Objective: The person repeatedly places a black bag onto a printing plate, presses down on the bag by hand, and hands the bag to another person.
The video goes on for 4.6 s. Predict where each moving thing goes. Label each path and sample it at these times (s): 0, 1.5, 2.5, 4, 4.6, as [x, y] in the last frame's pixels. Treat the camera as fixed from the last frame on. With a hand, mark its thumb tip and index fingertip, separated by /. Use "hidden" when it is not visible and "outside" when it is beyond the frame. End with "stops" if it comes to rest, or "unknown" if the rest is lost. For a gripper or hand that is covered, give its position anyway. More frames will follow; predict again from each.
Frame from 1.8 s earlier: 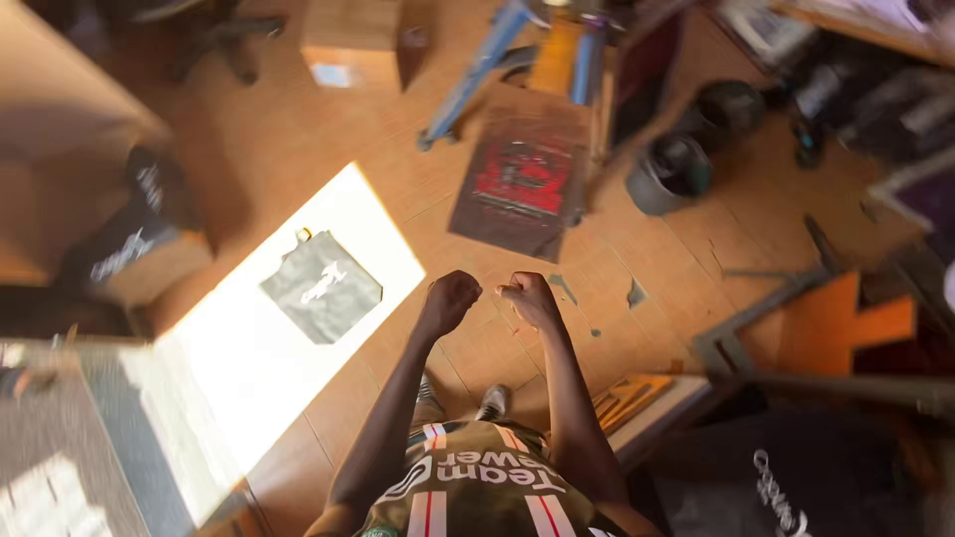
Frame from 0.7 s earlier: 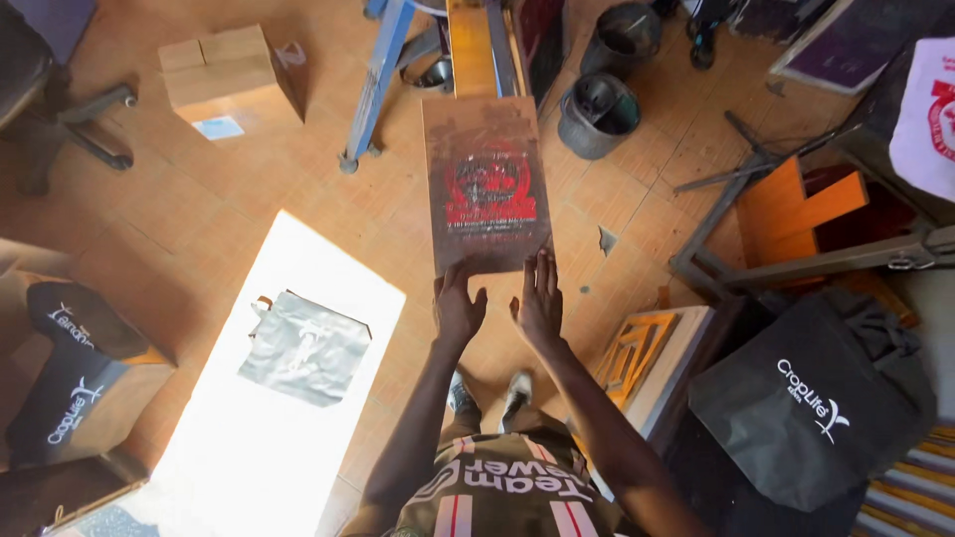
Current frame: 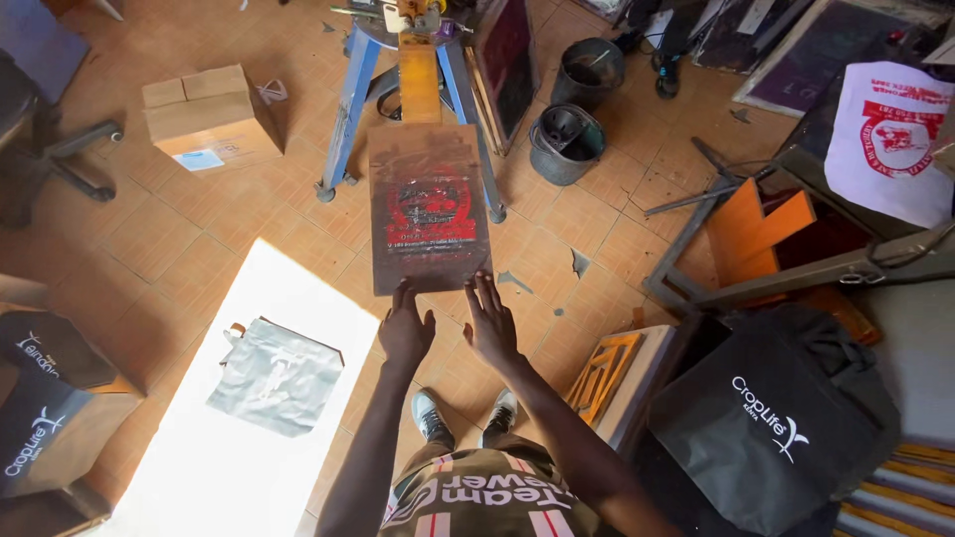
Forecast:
black CropLife tote bag: hidden hidden [734, 92] [460, 268] [445, 297]
red-stained printing plate: [428, 207] [437, 212] [231, 189] hidden hidden
left hand: [432, 316]/[418, 294] [422, 287]/[423, 274] [423, 333]/[431, 318] [422, 312]/[389, 313] [410, 352]/[398, 342]
right hand: [468, 327]/[467, 283] [473, 325]/[475, 288] [425, 346]/[418, 341] [517, 303]/[521, 287] [506, 314]/[512, 312]

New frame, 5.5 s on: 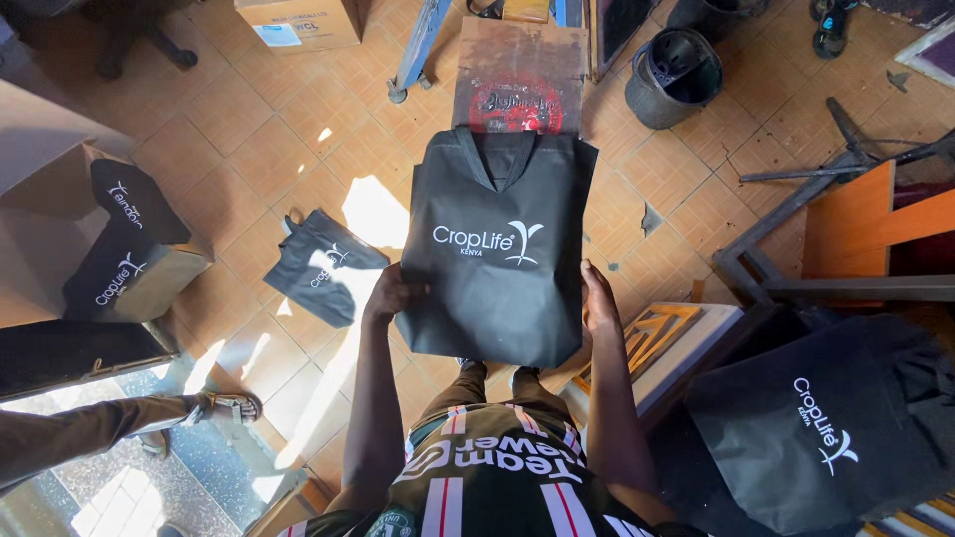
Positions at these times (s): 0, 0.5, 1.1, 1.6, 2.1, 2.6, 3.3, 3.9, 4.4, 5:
black CropLife tote bag: [497, 248] [495, 253] [494, 254] [514, 296] [499, 314] [234, 424] [107, 536] outside hidden hidden
left hand: [432, 291]/[425, 278] [440, 296]/[435, 287] [448, 304]/[444, 294] [453, 304]/[443, 301] [420, 358]/[417, 341] [214, 472]/[214, 471] outside outside [277, 387]/[282, 377] [474, 269]/[482, 261]
right hand: [582, 260]/[574, 259] [564, 249]/[559, 248] [538, 233]/[544, 241] [587, 263]/[587, 248] [586, 299]/[579, 264] [312, 337]/[311, 336] [79, 427]/[87, 427] [182, 457]/[189, 448] [262, 360]/[273, 358] [509, 239]/[510, 232]

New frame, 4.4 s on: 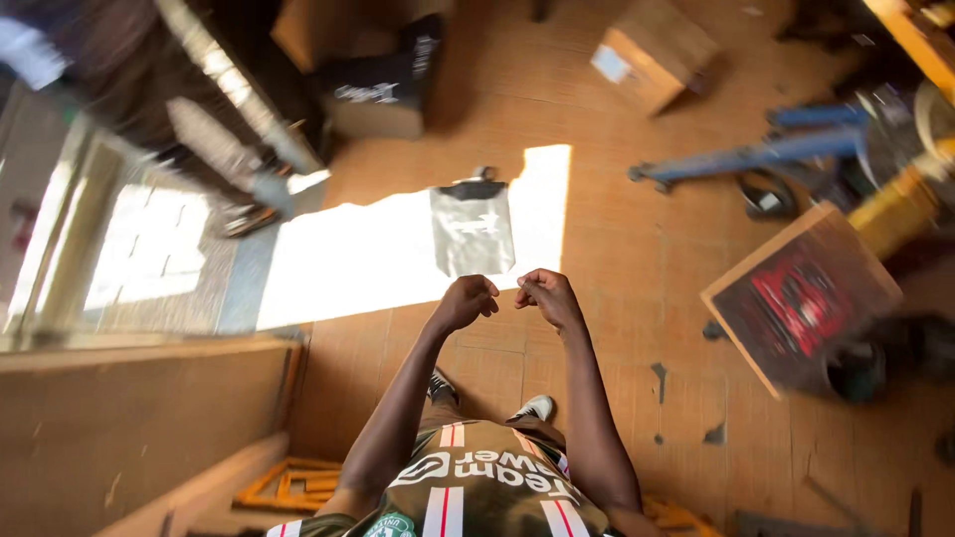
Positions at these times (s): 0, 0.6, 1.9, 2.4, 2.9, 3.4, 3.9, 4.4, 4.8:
black CropLife tote bag: hidden hidden outside outside [794, 376] [747, 363] [725, 374] [683, 373] [574, 361]
left hand: [487, 299]/[498, 297] [698, 371]/[708, 371] [720, 389]/[722, 392] [743, 424]/[739, 411] [694, 340]/[673, 321] [674, 322]/[666, 315] [678, 332]/[673, 321] [607, 351]/[610, 338] [483, 360]/[472, 344]
right hand: [518, 278]/[519, 283] [739, 376]/[741, 373] [715, 400]/[734, 376] [744, 456]/[754, 440] [761, 430]/[769, 440] [728, 421]/[730, 419] [730, 423]/[737, 417] [701, 435]/[707, 420] [648, 345]/[644, 331]

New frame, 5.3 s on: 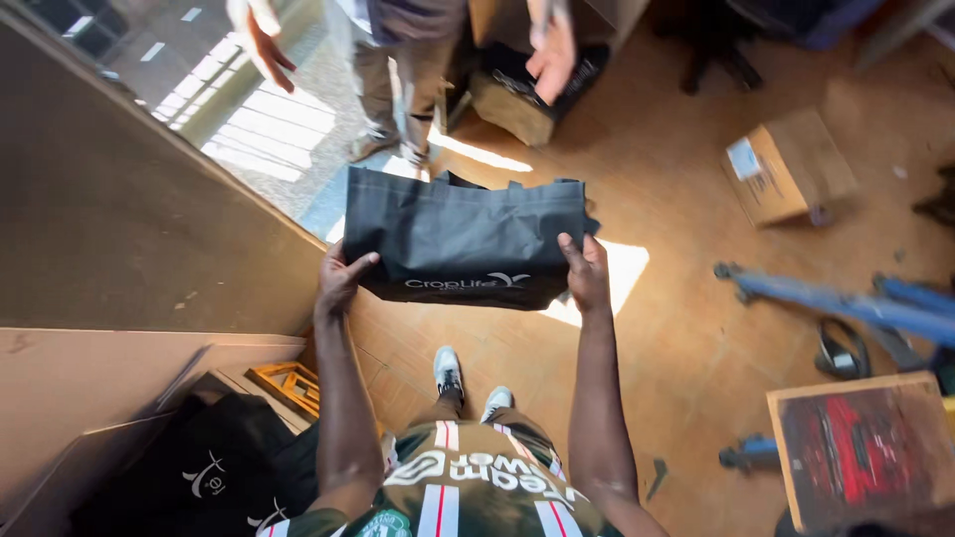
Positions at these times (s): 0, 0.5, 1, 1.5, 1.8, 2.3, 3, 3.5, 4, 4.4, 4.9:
black CropLife tote bag: [463, 243] [430, 188] [404, 110] hidden hidden hidden hidden hidden hidden hidden hidden
red-stained printing plate: [865, 455] [865, 455] [865, 455] [865, 455] [865, 455] [821, 421] [858, 448] [864, 452] [890, 461] [903, 460] [888, 311]
left hand: [382, 255]/[371, 236] [347, 197]/[331, 186] [383, 255]/[378, 254] [564, 301]/[564, 298] [693, 392]/[688, 384] [765, 434]/[763, 412] [762, 430]/[768, 413] [738, 447]/[744, 427] [746, 515]/[748, 491] [761, 486]/[765, 465] [750, 454]/[744, 444]
right hand: [564, 231]/[557, 229] [511, 147]/[511, 156] [511, 245]/[516, 247] [635, 331]/[632, 335] [727, 429]/[723, 432] [785, 501]/[798, 508] [780, 501]/[820, 524] [773, 510]/[816, 527] [774, 519]/[821, 532] [768, 500]/[821, 521] [718, 443]/[744, 429]

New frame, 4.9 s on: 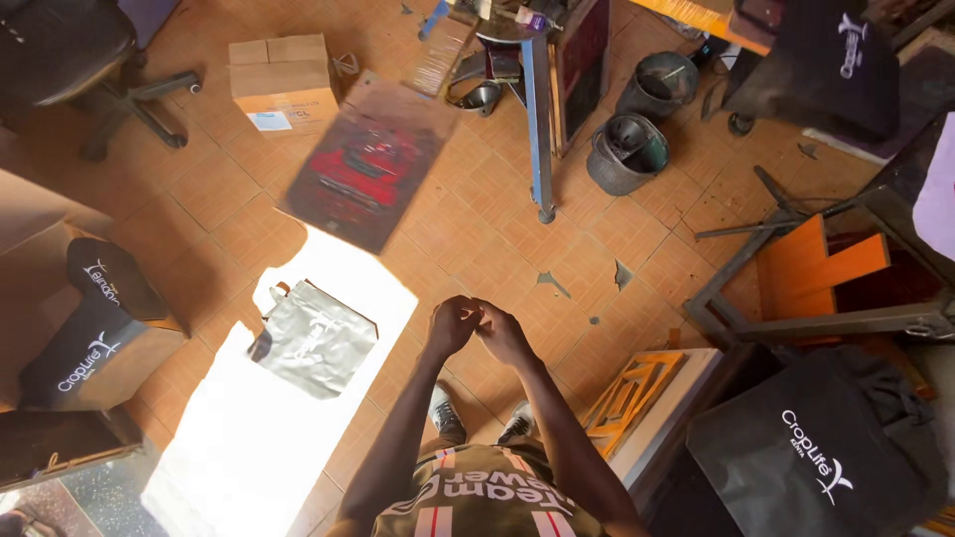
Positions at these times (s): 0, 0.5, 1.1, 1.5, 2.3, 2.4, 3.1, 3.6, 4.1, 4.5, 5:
black CropLife tote bag: [828, 67] [828, 67] [601, 254] [520, 252] [507, 310] [507, 319] [485, 357] outside outside outside outside
left hand: [483, 313]/[477, 309] [552, 334]/[545, 326] [544, 300]/[493, 291] [459, 277]/[432, 285] [437, 331]/[436, 317] [438, 346]/[437, 328] [416, 406]/[402, 380] outside outside outside outside
right hand: [474, 331]/[464, 306] [541, 344]/[539, 326] [627, 312]/[631, 299] [577, 288]/[573, 300] [572, 320]/[572, 321] [585, 314]/[578, 317] [557, 316]/[534, 305] [376, 397]/[367, 386] outside outside [185, 511]/[197, 500]

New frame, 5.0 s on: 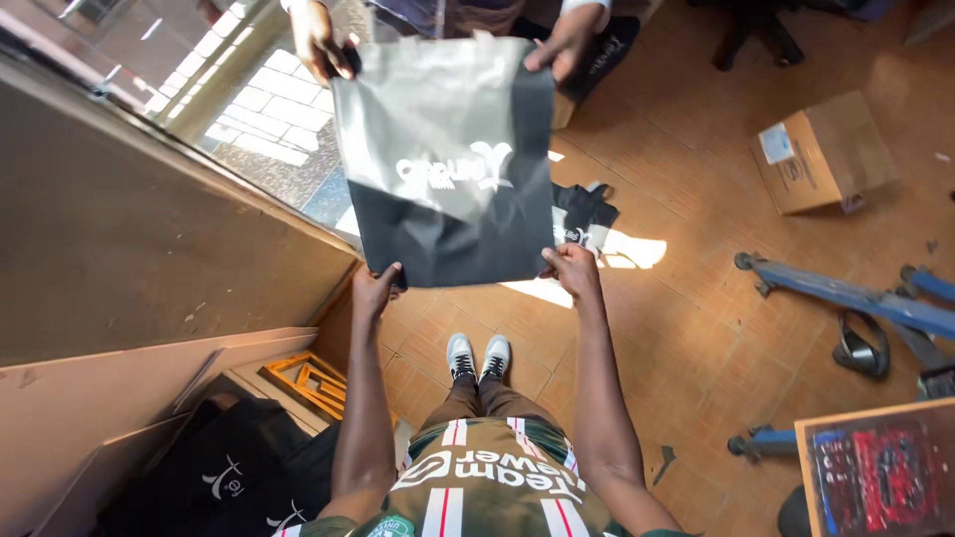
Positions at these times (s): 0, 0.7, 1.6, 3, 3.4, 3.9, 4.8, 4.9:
red-stained printing plate with blue marks: [880, 477] [880, 477] [867, 468] [857, 452] [863, 459] [844, 460] stops
left hand: [398, 264]/[391, 267] [730, 428]/[720, 426] [827, 507]/[828, 503] [809, 486]/[843, 465] [824, 507]/[842, 478] [813, 469]/[824, 420] [819, 496]/[850, 466] [805, 504]/[838, 493]
right hand: [541, 250]/[547, 255] [760, 467]/[757, 462] outside [828, 527]/outside [816, 523]/outside [824, 524]/outside [820, 535]/outside [831, 528]/outside

